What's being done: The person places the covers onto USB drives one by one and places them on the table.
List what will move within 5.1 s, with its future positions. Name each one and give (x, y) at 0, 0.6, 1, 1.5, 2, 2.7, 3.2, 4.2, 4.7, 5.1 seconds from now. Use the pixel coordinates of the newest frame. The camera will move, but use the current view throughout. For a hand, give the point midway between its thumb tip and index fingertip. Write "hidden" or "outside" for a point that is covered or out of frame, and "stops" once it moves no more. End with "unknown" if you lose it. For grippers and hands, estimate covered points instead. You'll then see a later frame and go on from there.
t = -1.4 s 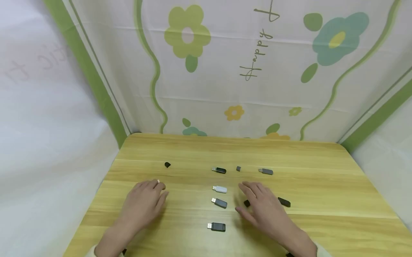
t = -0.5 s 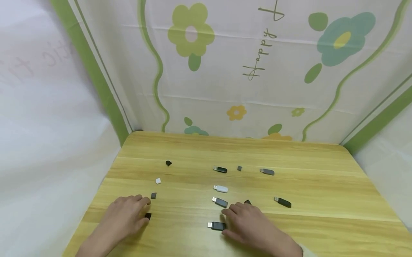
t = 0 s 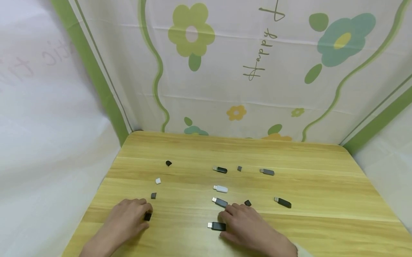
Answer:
black rectangular USB drive: (217, 226) (217, 226) (216, 225) (217, 225) (214, 221) (207, 219) (203, 216) stops
black square USB cap: (147, 216) (148, 216) (149, 214) (154, 212) (165, 208) (176, 208) (183, 210) (189, 214) (192, 215) (192, 216)
left hand: (148, 223) (147, 223) (148, 222) (153, 219) (162, 214) (175, 212) (182, 214) (190, 217) stops
right hand: (222, 231) (218, 230) (219, 228) (219, 227) (217, 224) (209, 224) (204, 221) (202, 219) stops

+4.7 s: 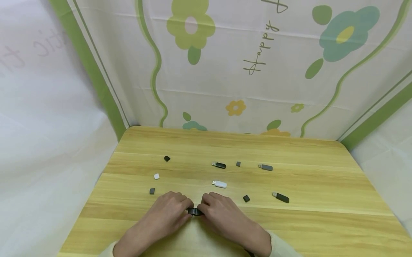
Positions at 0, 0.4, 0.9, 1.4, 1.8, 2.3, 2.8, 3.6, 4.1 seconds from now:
black rectangular USB drive: (199, 212) (199, 213) (201, 214) (202, 216) (203, 218) (201, 224) (201, 226) stops
black square USB cap: (191, 211) (192, 212) (193, 213) (194, 215) (194, 217) (194, 222) (194, 225) stops
left hand: (190, 214) (191, 215) (193, 217) (193, 219) (193, 222) (190, 227) (189, 229) (188, 228) (183, 218)
right hand: (200, 216) (200, 217) (202, 218) (202, 220) (202, 222) (202, 227) (202, 229) (202, 232) (208, 219)

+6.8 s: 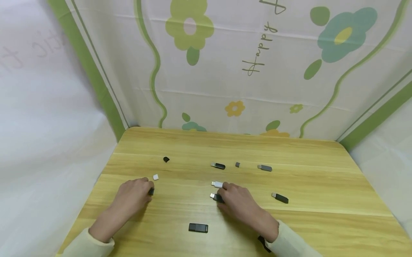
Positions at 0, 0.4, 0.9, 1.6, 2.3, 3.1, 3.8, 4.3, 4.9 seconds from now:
gray USB drive: (218, 198) (218, 198) (217, 198) (217, 198) (217, 198) (214, 199) (209, 198) (204, 198) (202, 198)
gray USB cap: (151, 191) (152, 192) (152, 191) (154, 190) (160, 190) (177, 192) (188, 195) (192, 197) (193, 198)
left hand: (149, 199) (149, 199) (151, 198) (151, 197) (159, 197) (175, 198) (186, 200) (191, 201) (192, 202)
right hand: (219, 202) (219, 202) (218, 202) (219, 201) (220, 200) (217, 201) (212, 201) (207, 202) (206, 201)

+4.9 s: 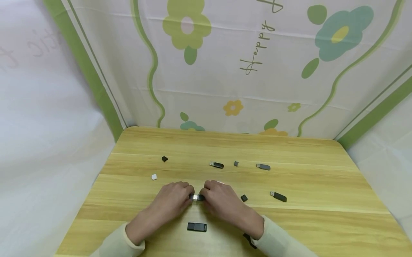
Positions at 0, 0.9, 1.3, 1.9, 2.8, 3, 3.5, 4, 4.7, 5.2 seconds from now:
gray USB drive: (201, 198) (201, 198) (200, 199) (200, 199) (200, 198) (200, 199) (201, 202) (201, 207) stops
gray USB cap: (192, 197) (193, 198) (193, 197) (193, 198) (194, 198) (195, 197) (196, 202) (195, 207) (196, 207) hidden
left hand: (190, 201) (191, 201) (192, 201) (192, 202) (193, 200) (193, 201) (193, 206) (192, 211) (192, 209) (205, 200)
right hand: (205, 201) (202, 202) (202, 202) (202, 202) (201, 202) (202, 202) (203, 206) (203, 210) (205, 209) (222, 196)

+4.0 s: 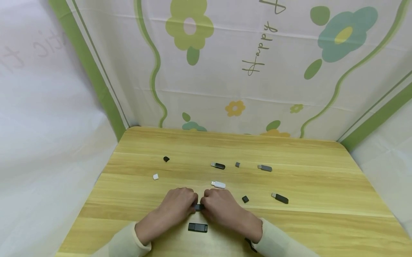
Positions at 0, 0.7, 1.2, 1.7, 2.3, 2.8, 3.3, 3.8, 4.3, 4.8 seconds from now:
left hand: (192, 211) (193, 209) (206, 201) (228, 198) (240, 205) (246, 207) (248, 206) (245, 201) stops
right hand: (204, 210) (206, 210) (223, 196) (253, 188) (279, 194) (281, 201) stops

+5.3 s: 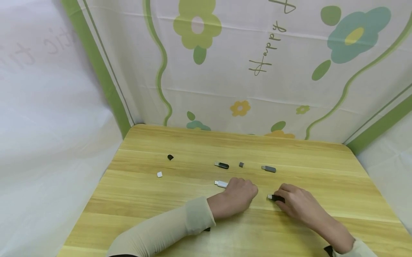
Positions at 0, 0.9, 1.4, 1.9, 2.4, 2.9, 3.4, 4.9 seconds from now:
black rounded USB drive: (276, 198) (265, 200) (263, 200) (263, 200) (264, 200) (263, 199) (263, 197) (261, 202)
right hand: (278, 202) (267, 204) (264, 203) (263, 203) (262, 204) (262, 203) (262, 199) (258, 207)

